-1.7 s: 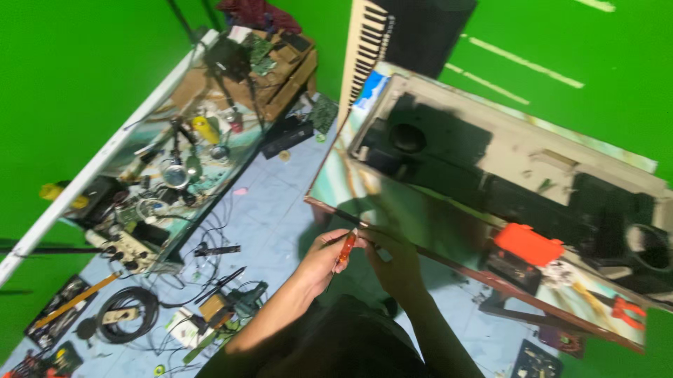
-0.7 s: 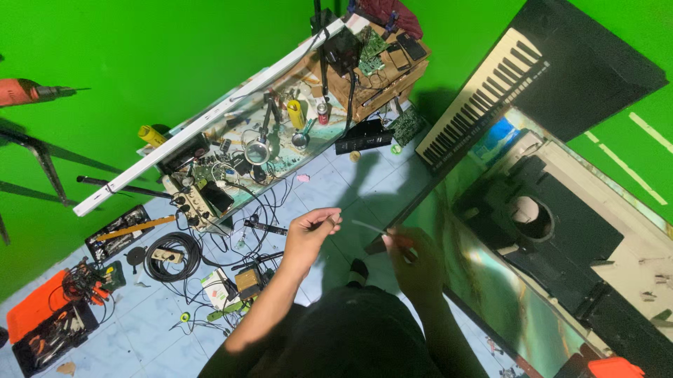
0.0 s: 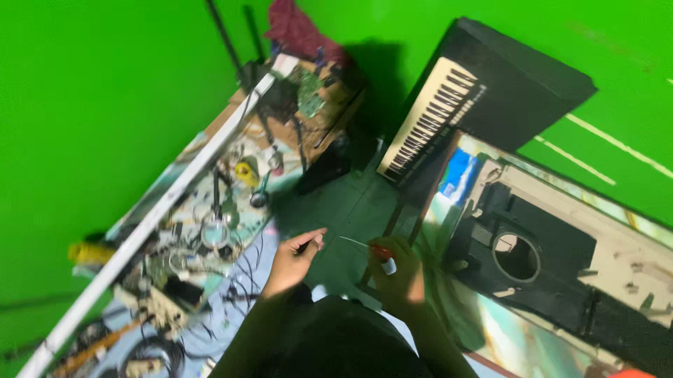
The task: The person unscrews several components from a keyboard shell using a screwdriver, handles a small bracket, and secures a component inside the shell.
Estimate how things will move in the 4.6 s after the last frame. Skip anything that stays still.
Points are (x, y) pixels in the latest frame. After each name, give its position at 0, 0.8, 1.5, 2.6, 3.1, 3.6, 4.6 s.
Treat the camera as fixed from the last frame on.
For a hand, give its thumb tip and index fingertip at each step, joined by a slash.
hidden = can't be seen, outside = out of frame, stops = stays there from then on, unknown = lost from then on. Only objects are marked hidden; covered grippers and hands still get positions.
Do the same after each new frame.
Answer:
orange-handled screwdriver: (375, 249) (406, 190) (494, 180) (565, 199) (575, 202) stops
small black bracket with screw: (303, 248) (341, 170) (433, 147) (522, 177) (522, 201) (508, 216) (515, 218)
left hand: (320, 242)/(324, 231) (354, 176)/(358, 175) (443, 158)/(443, 158) (523, 188)/(525, 191) (519, 208)/(522, 213) (514, 216)/(515, 219) (521, 217)/(524, 214)
right hand: (373, 255)/(374, 244) (401, 191)/(408, 186) (487, 180)/(495, 177) (556, 196)/(568, 201) (570, 200)/(585, 205) (565, 200)/(580, 205) (563, 199)/(580, 203)

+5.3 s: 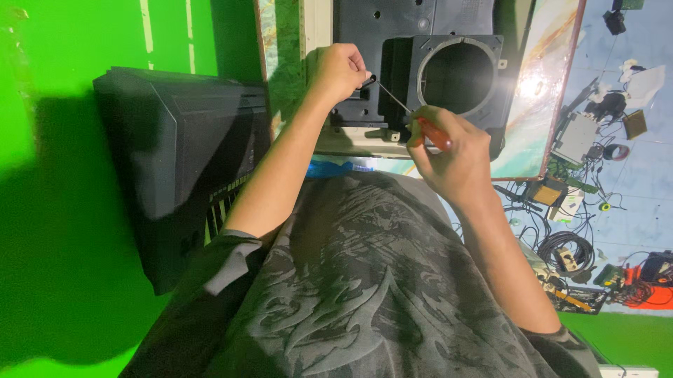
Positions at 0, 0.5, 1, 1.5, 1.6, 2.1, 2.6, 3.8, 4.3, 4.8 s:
orange-handled screwdriver: (420, 121) (413, 121) (405, 121) (404, 113) (404, 111) (405, 105) (410, 95) (401, 102) (405, 92) (402, 100)
right hand: (414, 132)/(420, 112) (407, 132)/(411, 111) (399, 133)/(404, 109) (398, 123)/(404, 99) (400, 121)/(405, 98) (400, 115)/(404, 93) (404, 105)/(407, 84) (399, 113)/(401, 91) (399, 108)/(402, 82) (400, 110)/(402, 87)

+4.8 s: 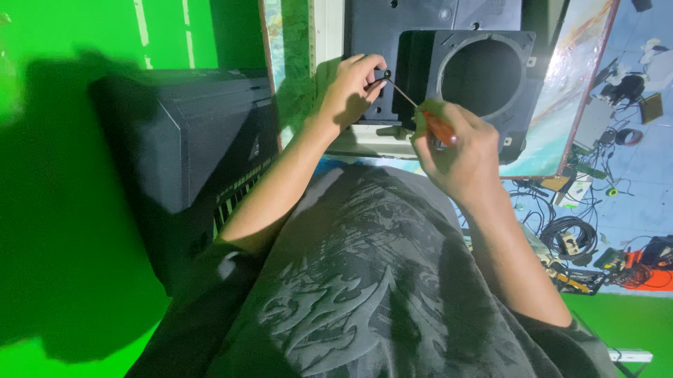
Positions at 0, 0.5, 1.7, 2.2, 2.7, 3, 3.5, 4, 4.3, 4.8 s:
orange-handled screwdriver: (426, 116) (439, 112) (440, 115) (439, 115) (430, 108) (415, 98) (412, 87) (415, 82) (415, 87) (408, 87)
left hand: (383, 83)/(381, 68) (383, 82)/(381, 69) (384, 82)/(383, 72) (385, 81)/(383, 71) (384, 82)/(383, 72) (389, 86)/(390, 71) (393, 78)/(397, 73) (395, 75)/(399, 72) stops
right hand: (422, 125)/(427, 102) (434, 119)/(439, 101) (432, 124)/(437, 105) (433, 124)/(438, 103) (423, 120)/(429, 96) (409, 117)/(413, 88) (412, 100)/(416, 63) (424, 86)/(434, 65) (422, 92)/(440, 76) (429, 95)/(443, 58)

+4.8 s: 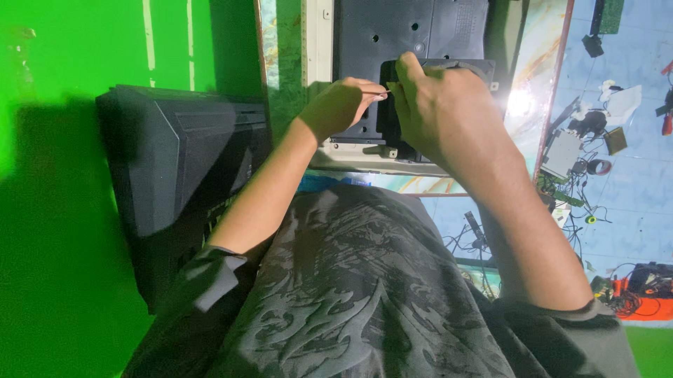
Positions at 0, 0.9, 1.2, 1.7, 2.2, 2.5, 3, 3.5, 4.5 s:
orange-handled screwdriver: (386, 93) (377, 100) (370, 100) hidden hidden hidden hidden hidden hidden
small black bracket with screw: (370, 94) (364, 99) (366, 99) (370, 99) (372, 108) (373, 106) (374, 103) (372, 101) hidden
left hand: (374, 96)/(383, 96) (375, 101)/(379, 97) (375, 104)/(388, 85) (386, 91)/(389, 75) (397, 104)/(404, 90) (394, 104)/(399, 92) (397, 108)/(401, 99) (392, 102)/(397, 91) (391, 100)/(394, 89)
right hand: (404, 99)/(413, 68) (404, 115)/(399, 94) (384, 106)/(395, 91) (395, 83)/(417, 83) (409, 98)/(410, 69) (412, 97)/(421, 69) (411, 107)/(406, 78) (403, 100)/(402, 80) (402, 98)/(409, 82)

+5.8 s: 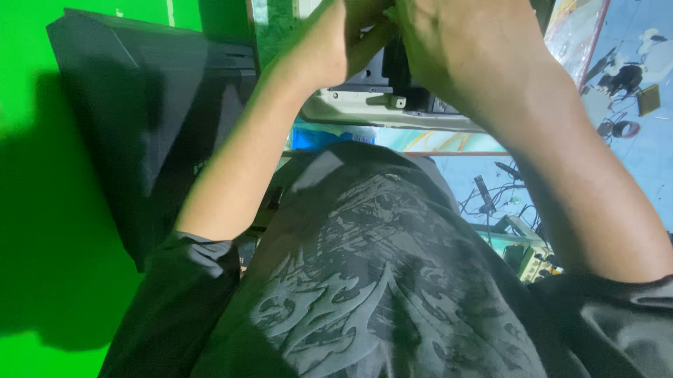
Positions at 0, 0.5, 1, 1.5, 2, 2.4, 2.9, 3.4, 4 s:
left hand: (392, 29)/(400, 15) (390, 30)/(401, 19) (385, 23)/(388, 17) (389, 30)/(395, 21) (383, 52)/(391, 33) (380, 71)/(384, 59) (387, 42)/(399, 23) (387, 26)/(400, 0) (372, 15)/(386, 0)
right hand: (426, 19)/(420, 15) (415, 23)/(407, 11) (400, 16)/(393, 13) (380, 34)/(387, 10) (396, 43)/(399, 13) (390, 65)/(387, 36) (414, 32)/(411, 4) (394, 5)/outside (385, 3)/outside

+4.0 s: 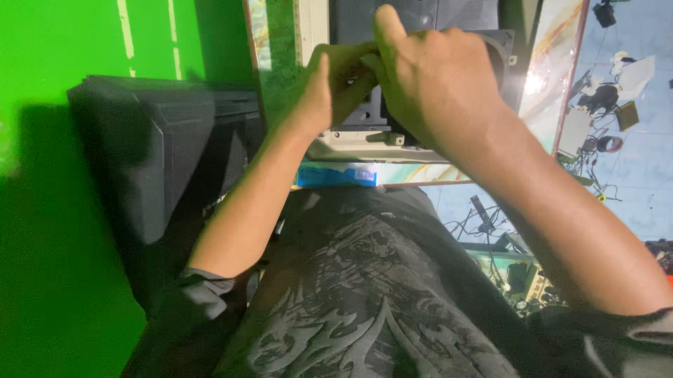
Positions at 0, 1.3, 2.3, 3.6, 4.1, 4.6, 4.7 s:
left hand: (374, 74)/(386, 61) (378, 89)/(382, 78) (372, 83)/(368, 86) (370, 87)/(370, 93) (383, 92)/(378, 56) (385, 82)/(389, 66) (389, 80)/(395, 65)
right hand: (388, 68)/(397, 34) (403, 88)/(387, 67) (386, 92)/(362, 65) (385, 92)/(376, 78) (386, 87)/(388, 78) (387, 80)/(385, 68) (394, 79)/(391, 68)

